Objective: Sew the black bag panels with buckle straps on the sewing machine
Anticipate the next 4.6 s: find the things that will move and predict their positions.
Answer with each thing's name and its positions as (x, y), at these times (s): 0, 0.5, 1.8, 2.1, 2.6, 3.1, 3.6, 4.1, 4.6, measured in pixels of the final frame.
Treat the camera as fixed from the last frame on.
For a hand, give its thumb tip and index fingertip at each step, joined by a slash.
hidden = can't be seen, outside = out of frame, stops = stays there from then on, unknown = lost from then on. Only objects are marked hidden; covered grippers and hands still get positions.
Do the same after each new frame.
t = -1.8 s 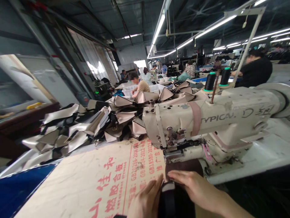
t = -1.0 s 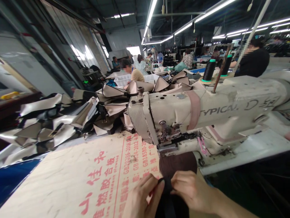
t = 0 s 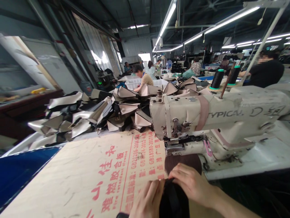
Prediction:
black bag panel with buckle strap: (174, 201) (168, 203) (141, 153) (142, 153) (130, 158) (132, 157) (131, 156) (130, 158) (127, 157)
right hand: (174, 182)/(169, 182) (168, 181)/(165, 184) (165, 150)/(160, 153) (165, 148)/(160, 153) (165, 150)/(161, 155) (165, 149)/(162, 154) (165, 148)/(161, 152) (164, 149)/(162, 151) (165, 148)/(163, 154)

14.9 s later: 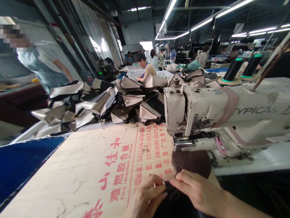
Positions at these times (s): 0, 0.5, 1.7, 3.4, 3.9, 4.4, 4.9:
black bag panel with buckle strap: (176, 205) (177, 203) (175, 200) (162, 165) (152, 162) (150, 159) (146, 160)
left hand: (166, 194)/(169, 202) (163, 191)/(172, 181) (164, 180)/(169, 180) (168, 133)/(167, 134) (175, 140)/(168, 140) (172, 137)/(169, 138) (170, 136)/(169, 138)
right hand: (184, 189)/(169, 184) (179, 184)/(173, 187) (176, 178)/(169, 180) (176, 144)/(171, 151) (175, 146)/(173, 153) (175, 142)/(171, 146) (175, 142)/(170, 147)

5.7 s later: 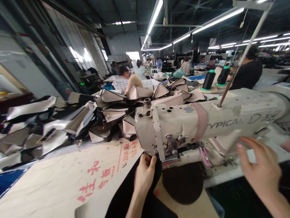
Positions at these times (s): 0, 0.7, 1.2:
black bag panel with buckle strap: (126, 197) (127, 197) (131, 194)
right hand: (236, 151)/(239, 142) (181, 171)/(180, 174) (162, 161)/(164, 174)

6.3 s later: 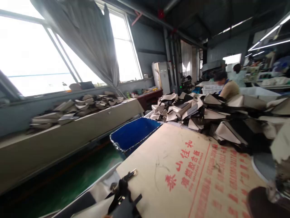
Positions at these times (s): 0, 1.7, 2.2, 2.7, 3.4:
black bag panel with buckle strap: hidden (214, 197) (206, 177) (269, 206) (278, 201)

